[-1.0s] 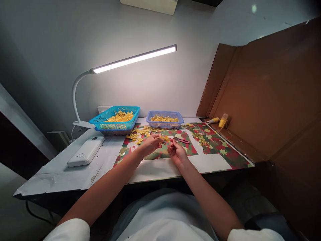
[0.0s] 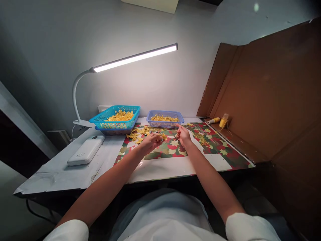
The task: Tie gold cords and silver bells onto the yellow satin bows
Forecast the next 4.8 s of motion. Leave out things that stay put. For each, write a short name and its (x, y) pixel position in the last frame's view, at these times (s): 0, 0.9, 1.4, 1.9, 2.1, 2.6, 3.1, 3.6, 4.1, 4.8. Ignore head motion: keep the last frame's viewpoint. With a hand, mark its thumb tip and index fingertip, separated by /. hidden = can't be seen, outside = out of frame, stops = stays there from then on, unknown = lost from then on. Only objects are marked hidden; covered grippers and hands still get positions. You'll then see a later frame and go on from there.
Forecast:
right hand: (178, 126)/(176, 125) (166, 138)/(167, 142) (167, 138)/(167, 142) (167, 138)/(168, 142) (167, 138)/(168, 141) (164, 137)/(167, 141) (162, 139)/(164, 142) (162, 141)/(163, 143) (165, 140)/(165, 143) (167, 140)/(166, 143)

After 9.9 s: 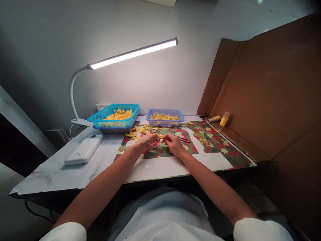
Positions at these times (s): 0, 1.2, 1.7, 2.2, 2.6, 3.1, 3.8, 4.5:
thin gold cord: hidden hidden (156, 140) (158, 137) (160, 135) (162, 132) (172, 126) (172, 127)
right hand: (166, 140)/(162, 140) (163, 137)/(163, 139) (162, 140)/(163, 143) (161, 135)/(160, 134) (162, 132)/(160, 134) (168, 128)/(167, 129) (187, 114)/(185, 114) (187, 115)/(185, 115)

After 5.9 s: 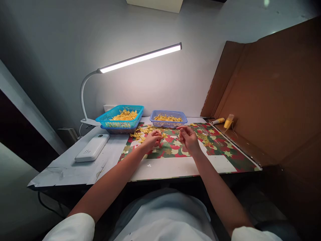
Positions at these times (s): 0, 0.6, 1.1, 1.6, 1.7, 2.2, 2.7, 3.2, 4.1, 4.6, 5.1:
yellow satin bow: (163, 136) (167, 137) stops
left hand: (164, 138)/(160, 135) (166, 141)/(165, 138) (167, 139)/(166, 138) (168, 140)/(166, 139) (168, 140)/(165, 139) (168, 140)/(163, 140) (168, 139)/(163, 139) (169, 139)/(164, 140) stops
right hand: (180, 129)/(178, 130) (169, 140)/(169, 144) stops

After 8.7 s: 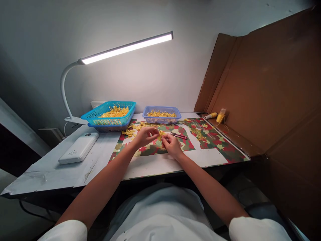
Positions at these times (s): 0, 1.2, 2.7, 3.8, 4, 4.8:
right hand: (160, 138)/(162, 140) (159, 137)/(161, 139) (162, 135)/(162, 134) (163, 133)/(162, 135) (166, 131)/(165, 134) (193, 113)/(193, 116)

